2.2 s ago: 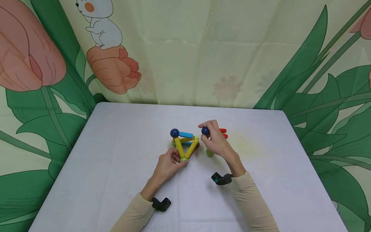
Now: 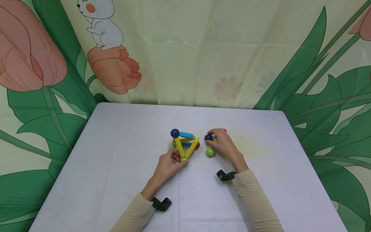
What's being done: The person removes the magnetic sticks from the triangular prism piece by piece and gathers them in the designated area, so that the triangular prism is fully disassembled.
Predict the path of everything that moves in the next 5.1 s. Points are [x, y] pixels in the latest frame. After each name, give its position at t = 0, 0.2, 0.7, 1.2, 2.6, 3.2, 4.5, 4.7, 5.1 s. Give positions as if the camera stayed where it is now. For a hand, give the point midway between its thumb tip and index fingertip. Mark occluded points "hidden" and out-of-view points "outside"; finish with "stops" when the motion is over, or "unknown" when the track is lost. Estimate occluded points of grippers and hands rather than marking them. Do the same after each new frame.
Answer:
long yellow magnetic stick: [191, 149] [191, 149] [191, 149] [191, 149] [197, 155] [196, 162] [210, 151] [218, 146] [233, 136]
right hand: [209, 138] [209, 138] [209, 136] [204, 138] [199, 156] [194, 164] [209, 152] [217, 146] [232, 137]

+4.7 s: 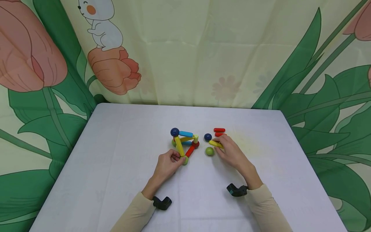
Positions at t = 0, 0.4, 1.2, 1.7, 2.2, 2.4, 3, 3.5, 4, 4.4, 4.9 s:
long yellow magnetic stick: [217, 144] [231, 135] [236, 133] [240, 133] stops
right hand: [216, 145] [232, 136] [237, 132] [235, 129] [219, 130] [211, 134] [195, 141] [197, 142] [198, 143] [199, 141] [200, 139]

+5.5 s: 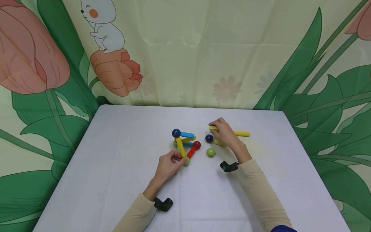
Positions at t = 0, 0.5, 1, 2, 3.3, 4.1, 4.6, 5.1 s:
short blue magnetic stick: [187, 135] [187, 135] [187, 135] [187, 135] [187, 135] [187, 134] [190, 132] [195, 127]
right hand: [212, 129] [217, 126] [218, 127] [211, 122] [183, 134] [184, 135] [186, 133] [191, 128]

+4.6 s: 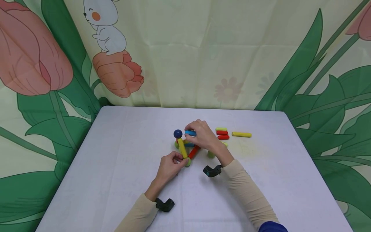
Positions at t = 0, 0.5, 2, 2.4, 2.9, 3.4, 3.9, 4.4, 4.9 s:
short blue magnetic stick: [191, 133] [196, 128] [221, 126] stops
right hand: [187, 134] [192, 129] [221, 125] [221, 125] [220, 124] [207, 125] [194, 140] [196, 140] [192, 141]

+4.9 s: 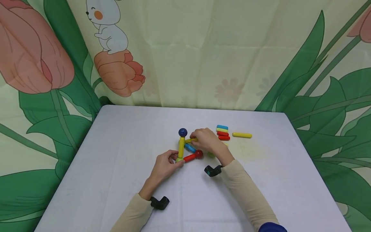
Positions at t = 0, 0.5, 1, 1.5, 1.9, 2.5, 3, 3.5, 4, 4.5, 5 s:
long yellow magnetic stick: [192, 140] [190, 140] [191, 140] [197, 135] [204, 133] [223, 135] [236, 138] [240, 140] [240, 139] [239, 138] hidden
right hand: [192, 142] [188, 142] [189, 142] [195, 136] [202, 134] [222, 136] [236, 139] [241, 141] [242, 139] [243, 138] [235, 134]

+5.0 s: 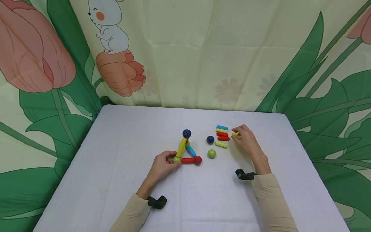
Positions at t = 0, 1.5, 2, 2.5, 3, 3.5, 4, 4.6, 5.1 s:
dark blue magnetic ball: [187, 133] [192, 138] [192, 138] [192, 139] [193, 140] [195, 136] [198, 132] [206, 134] [210, 131]
right hand: [235, 134] [190, 141] [190, 141] [190, 142] [191, 143] [192, 139] [197, 134] [204, 135] [210, 131]

